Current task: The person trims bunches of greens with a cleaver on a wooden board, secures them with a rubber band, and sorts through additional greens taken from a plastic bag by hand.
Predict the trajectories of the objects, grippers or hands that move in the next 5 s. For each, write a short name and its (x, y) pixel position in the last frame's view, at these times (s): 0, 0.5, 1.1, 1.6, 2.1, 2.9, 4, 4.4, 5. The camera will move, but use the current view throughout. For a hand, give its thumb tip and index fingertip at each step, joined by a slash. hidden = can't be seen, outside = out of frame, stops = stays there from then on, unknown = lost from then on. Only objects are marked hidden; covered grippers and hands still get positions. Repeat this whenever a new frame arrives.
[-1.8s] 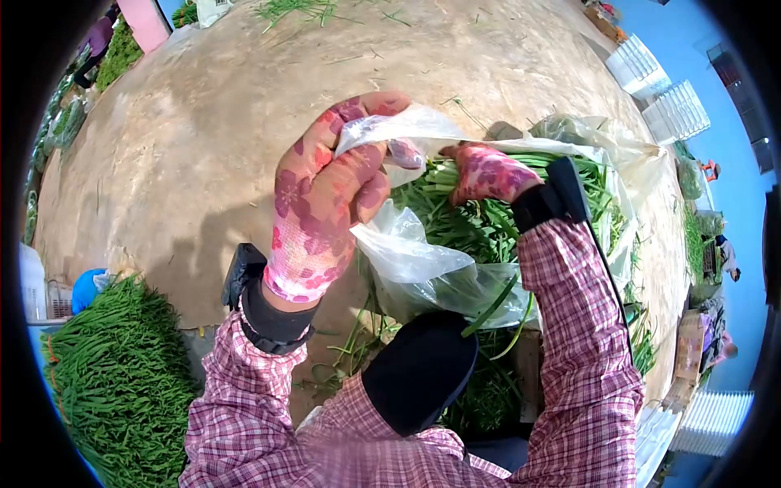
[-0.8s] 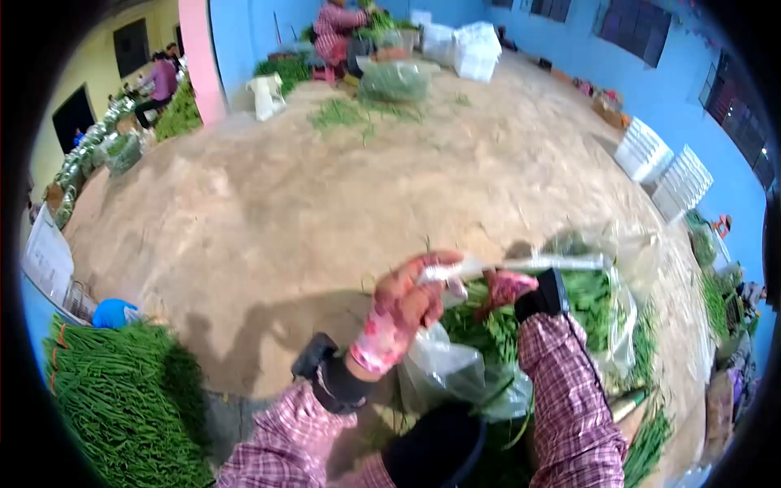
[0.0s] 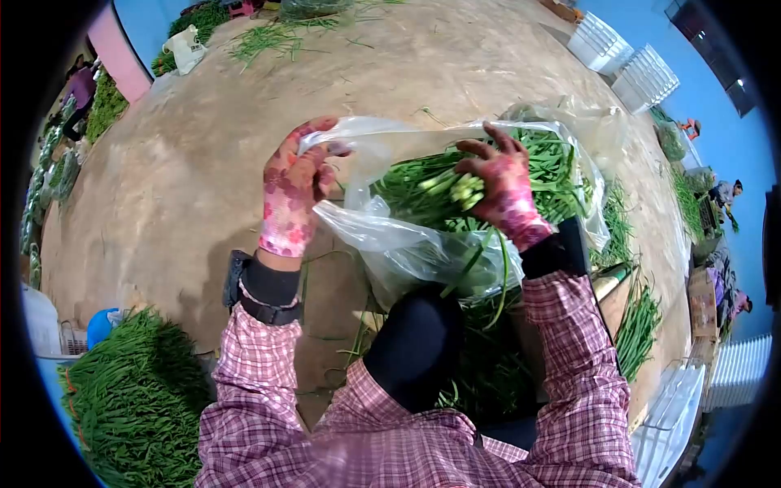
bunch of long green stalks: (451, 185) (576, 243) (598, 336) (672, 340) (615, 317) (582, 391) (565, 342) (578, 339) (583, 389)
left hand: (325, 142)/(328, 122) (383, 258)/(454, 247) (582, 383)/(585, 363) (645, 356)/(651, 327) (621, 337)/(629, 312) (587, 395)/(601, 377) (573, 365)/(576, 354) (560, 395)/(585, 381) (574, 405)/(573, 410)
right hand: (467, 195)/(464, 170) (591, 245)/(603, 223) (580, 410)/(601, 375) (630, 364)/(637, 348) (625, 423)/(625, 411) (585, 445)/(592, 438) (543, 451)/(555, 447) (527, 418)/(562, 399) (556, 434)/(544, 425)

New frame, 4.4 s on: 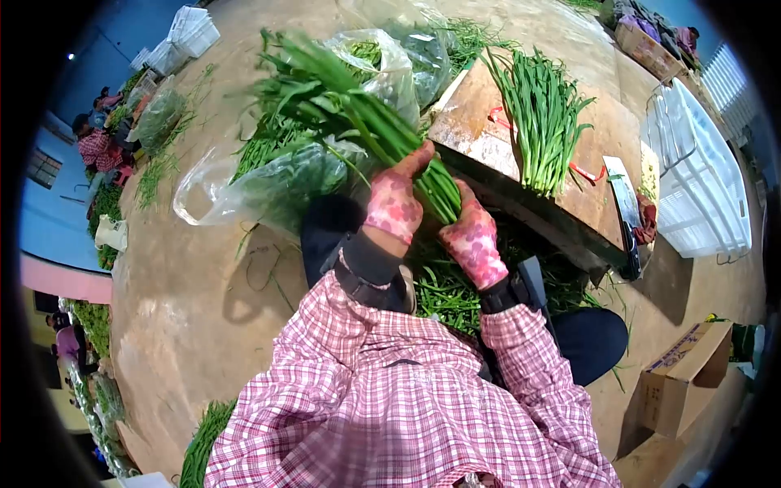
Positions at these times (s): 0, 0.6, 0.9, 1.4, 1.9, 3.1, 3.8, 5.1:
bunch of long green stalks: (366, 124) (456, 155) (451, 158) (455, 157) (454, 155) (436, 119) (431, 124) (484, 155)
left hand: (418, 176)/(427, 144) (459, 174)/(492, 186) (468, 178)/(493, 183) (473, 202)/(500, 189) (475, 189)/(495, 188) (472, 166)/(475, 154) (473, 164)/(475, 158) (480, 193)/(475, 177)
right hand: (438, 227)/(455, 183) (484, 218)/(461, 220) (508, 212)/(509, 203) (492, 213)/(495, 213) (491, 202)/(498, 198) (510, 263)/(511, 260) (507, 237)/(520, 221) (497, 220)/(484, 222)

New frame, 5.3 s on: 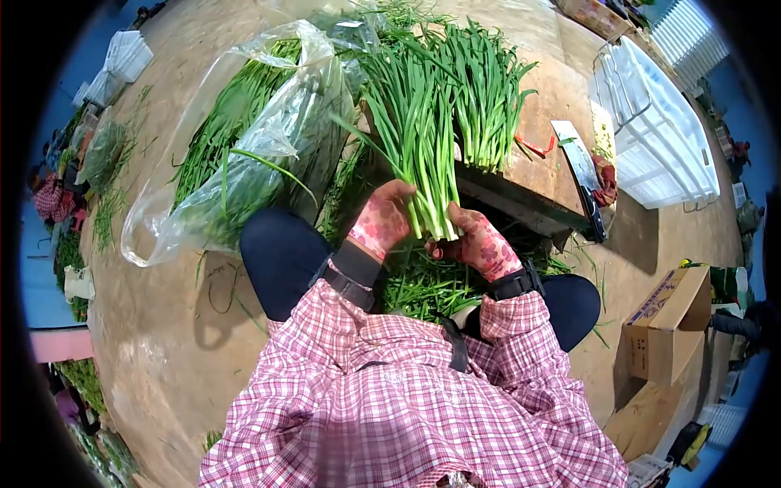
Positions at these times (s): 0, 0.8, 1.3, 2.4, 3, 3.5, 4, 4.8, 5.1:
bunch of long green stalks: (419, 140) (416, 147) (419, 150) (425, 128) (464, 144) (450, 149) (450, 160) (461, 165) (458, 166)
left hand: (408, 179)/(426, 179) (416, 189)/(450, 180) (412, 187)/(441, 181) (456, 187)/(454, 199) (471, 197)/(497, 195) (457, 214)/(459, 205) (448, 211)/(466, 208) (459, 216)/(480, 222) (467, 229)/(474, 226)
right hand: (455, 204)/(431, 215) (458, 155)/(462, 148) (487, 132)/(482, 134) (428, 221)/(433, 193) (471, 234)/(444, 232) (476, 164)/(475, 151) (500, 147)/(496, 149) (484, 217)/(485, 212) (488, 201)/(492, 181)

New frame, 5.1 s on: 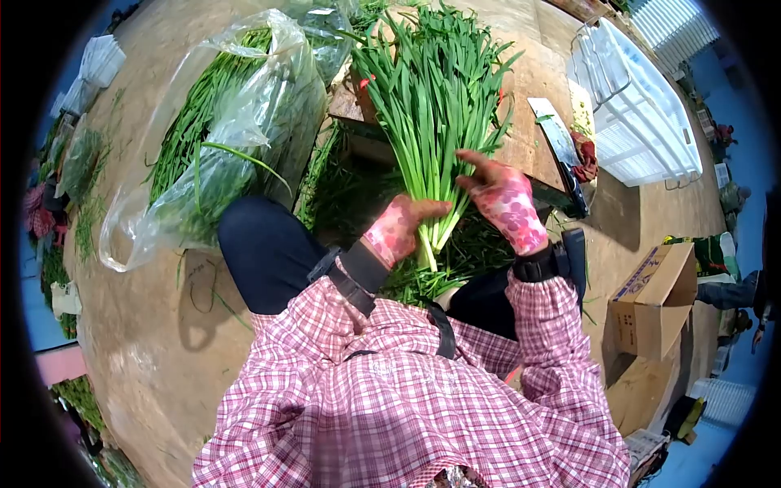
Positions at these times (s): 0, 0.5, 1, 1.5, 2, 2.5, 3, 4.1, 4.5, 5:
bunch of long green stalks: (433, 144) (425, 135) (431, 139) (431, 150) (435, 144) (431, 146) (432, 138) (410, 6) (334, 48) (382, 52)
left hand: (445, 207)/(452, 205) (429, 218)/(433, 214) (433, 221)/(437, 213) (426, 201)/(458, 209) (428, 207)/(448, 206) (420, 207)/(443, 215) (444, 212)/(449, 215) (427, 80)/(428, 64) (377, 79)/(387, 78) (397, 90)/(409, 73)
right hand: (465, 178)/(469, 158) (465, 158)/(472, 158) (464, 156)/(470, 162) (478, 161)/(473, 164) (482, 217)/(483, 206) (448, 204)/(451, 195) (477, 203)/(471, 220) (402, 69)/(422, 39) (509, 82)/(509, 72) (518, 100)/(516, 102)

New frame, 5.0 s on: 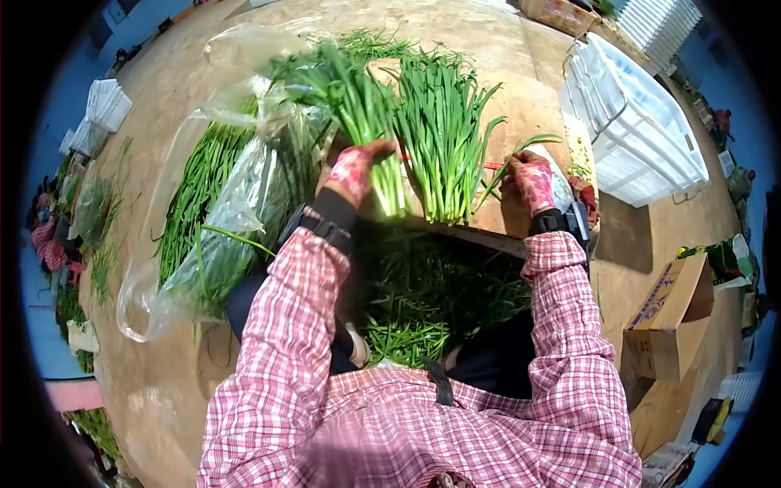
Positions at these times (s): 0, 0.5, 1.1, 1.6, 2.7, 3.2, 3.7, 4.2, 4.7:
clear plastic bag of greens: (222, 205) (222, 205) (222, 205) (222, 205) (222, 205) (222, 205) (222, 205) (234, 186) (231, 181)
bunch of long green stalks: (364, 122) (353, 115) (411, 120) (420, 136) (418, 137) (418, 137) hidden hidden hidden
left hand: (380, 166)/(390, 146) (396, 157)/(407, 147) (392, 124)/(385, 130) (428, 153)/(391, 121) (390, 132)/(379, 120) (287, 140)/(287, 132) (229, 134)/(205, 133) (232, 118)/(219, 121) (227, 124)/(215, 124)
right hand: (508, 157)/(507, 157) (395, 215)/(410, 187) (397, 186)/(405, 179) (452, 200)/(454, 202) (505, 157)/(508, 159) (466, 117)/(464, 117) (237, 133)/(244, 129) (243, 77)/(253, 75) (242, 78)/(250, 78)

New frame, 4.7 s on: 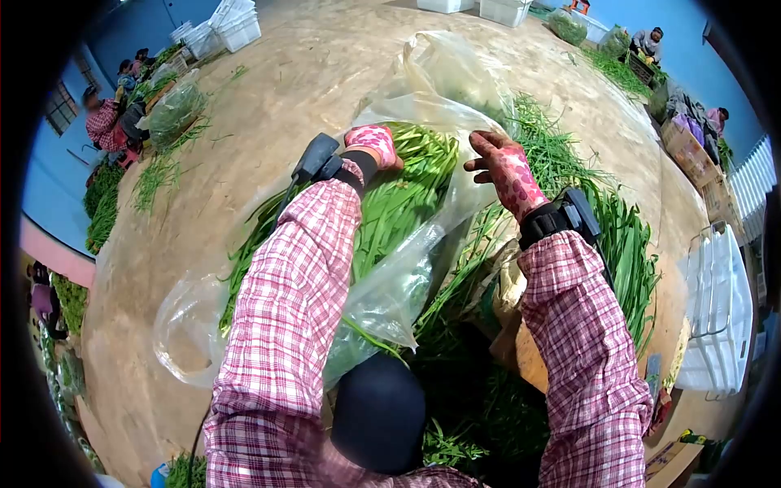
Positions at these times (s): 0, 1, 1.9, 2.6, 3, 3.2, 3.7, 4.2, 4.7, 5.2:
clear plastic bag of greens: (372, 238) (348, 247) (348, 247) (348, 247) (344, 254) (333, 261) stops
thick bunch of long green stalks: (393, 201) (363, 214) (364, 212) (362, 219) (354, 224) (348, 231) (358, 227) (354, 249) (398, 332) (510, 261)
left hand: (401, 166)/(380, 149) (398, 168)/(385, 125) (386, 153)/(381, 150) (392, 155)/(392, 141) (383, 145)/(382, 126) (379, 177)/(383, 159) (399, 182)/(411, 155) (393, 198)/(404, 163) (392, 199)/(400, 156) (241, 177)/(261, 166)
right hand: (472, 136)/(471, 136) (412, 166)/(407, 156) (409, 154)/(411, 149) (408, 161)/(405, 158) (403, 184)/(411, 176) (401, 183)/(410, 172) (399, 195)/(400, 186) (375, 236)/(388, 220) (515, 369)/(542, 311) unknown

